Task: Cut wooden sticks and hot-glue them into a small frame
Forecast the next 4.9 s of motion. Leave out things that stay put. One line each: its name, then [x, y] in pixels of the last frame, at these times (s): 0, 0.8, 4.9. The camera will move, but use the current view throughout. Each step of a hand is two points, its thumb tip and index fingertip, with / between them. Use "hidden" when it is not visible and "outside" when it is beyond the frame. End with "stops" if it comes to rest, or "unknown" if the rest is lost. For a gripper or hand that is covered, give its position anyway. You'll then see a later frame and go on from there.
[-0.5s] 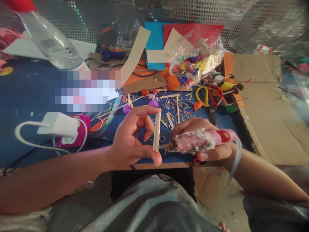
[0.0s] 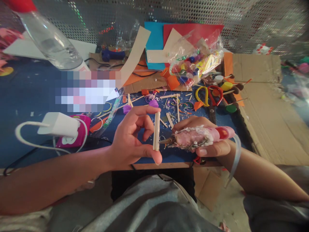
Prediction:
pink hot glue gun: [199, 137] [198, 124] hidden
bundle of short wooden sticks: [156, 131] [157, 132] [164, 128]
left hand: [163, 169]/[160, 112] [164, 171]/[161, 113] [172, 154]/[163, 115]
right hand: [197, 158]/[183, 156] [193, 145]/[172, 134] unknown

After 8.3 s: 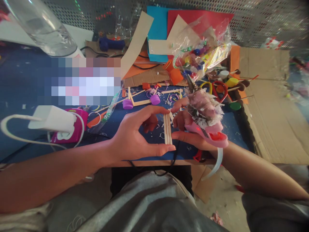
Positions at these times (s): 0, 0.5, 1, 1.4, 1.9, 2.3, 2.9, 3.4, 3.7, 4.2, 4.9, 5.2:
pink hot glue gun: hidden hidden [204, 114] [194, 117] [190, 122] [190, 126] [191, 124] [190, 122] [190, 128] [189, 129] [191, 119] [192, 118]
bundle of short wooden sticks: [168, 129] [168, 129] [167, 127] [168, 130] [170, 134] stops
left hand: [175, 151]/[170, 115] [177, 151]/[170, 115] [178, 148]/[166, 118] [179, 148]/[168, 125] [183, 153]/[172, 132] [182, 153]/[170, 135] [183, 153]/[171, 132] [181, 149]/[171, 128] [180, 149]/[171, 127] [180, 149]/[171, 128] [183, 154]/[173, 129] [184, 157]/[174, 129]

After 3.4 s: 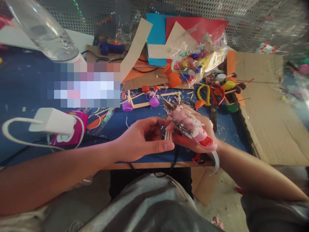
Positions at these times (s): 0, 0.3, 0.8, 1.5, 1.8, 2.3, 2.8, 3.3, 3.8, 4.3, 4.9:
pink hot glue gun: [189, 124] [188, 130] [188, 131] [189, 122] [190, 121] [193, 119] [189, 122] [187, 122] [184, 131] [182, 131] [181, 132]
bundle of short wooden sticks: [168, 135] [169, 136] [169, 137] [169, 135] [169, 137] [169, 137] [168, 138] [167, 136] [170, 142] stops
left hand: [180, 151]/[170, 130] [179, 151]/[170, 130] [178, 151]/[170, 130] [181, 156]/[172, 132] [183, 159]/[174, 131] [182, 158]/[177, 130] [178, 159]/[173, 132] [179, 156]/[170, 131] [179, 161]/[162, 142] [180, 160]/[157, 144] [179, 160]/[166, 146]
right hand: [166, 143]/[168, 134] [167, 146]/[169, 139] [167, 146]/[168, 138] [167, 136]/[167, 131] [167, 134]/[168, 130] [167, 138]/[171, 131] [165, 139]/[169, 132] [165, 141]/[168, 131] [171, 154]/[163, 140] [169, 153]/[164, 141] [169, 153]/[165, 142]

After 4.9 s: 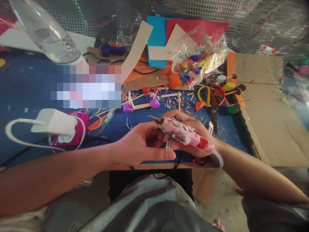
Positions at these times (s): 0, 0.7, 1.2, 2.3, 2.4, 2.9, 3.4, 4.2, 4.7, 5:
pink hot glue gun: [182, 133] [183, 130] [196, 113] [201, 103] [198, 102] [192, 100] [221, 92] [227, 114] [215, 112] [207, 110]
bundle of short wooden sticks: [169, 143] [169, 141] [168, 134] [167, 131] [167, 132] stops
left hand: [180, 161]/[166, 147] [178, 159]/[165, 141] [179, 152]/[170, 130] [180, 148]/[169, 127] [179, 148]/[168, 128] [178, 151]/[170, 128] [177, 148]/[168, 127] [179, 150]/[168, 127] stops
right hand: [169, 154]/[166, 143] [170, 150]/[163, 140] [170, 133]/[179, 134] [186, 113]/[179, 106] [189, 108]/[180, 106] [181, 108]/[174, 99] [242, 66]/[214, 98] [228, 107]/[225, 118] unknown

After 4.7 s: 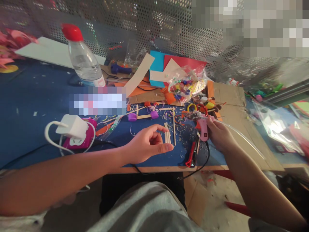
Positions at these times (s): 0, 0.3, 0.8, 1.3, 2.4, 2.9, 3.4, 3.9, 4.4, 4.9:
bundle of short wooden sticks: [168, 138] [167, 138] [168, 137] [166, 133] [164, 131] [165, 133] [166, 130] [169, 126] stops
left hand: [179, 149]/[168, 135] [178, 149]/[168, 135] [177, 148]/[168, 134] [176, 143]/[166, 130] [174, 138]/[164, 126] [175, 138]/[166, 129] [173, 135]/[161, 119] [160, 125]/[142, 98] [159, 123]/[149, 103] [154, 118]/[137, 100]

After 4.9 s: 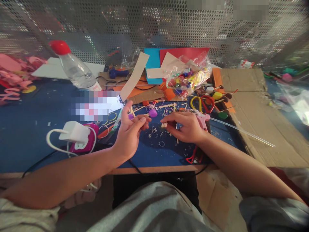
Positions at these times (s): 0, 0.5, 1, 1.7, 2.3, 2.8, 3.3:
bundle of short wooden sticks: [164, 125] [167, 120] [165, 123] [161, 134] [161, 131] stops
stick frame with purple caps: [142, 115] [144, 116] [153, 132] [152, 132] [154, 131] [155, 132] [157, 134]
left hand: [147, 118]/[132, 101] [150, 119]/[145, 110] [156, 125]/[157, 116] [147, 123]/[149, 114] [146, 121]/[148, 114] [146, 122]/[147, 118] [150, 124]/[151, 121]
right hand: [165, 124]/[161, 124] [165, 122]/[162, 121] [161, 127]/[161, 127] [157, 138]/[156, 138] [158, 137]/[157, 138] [158, 135]/[158, 138] [158, 135]/[163, 137]

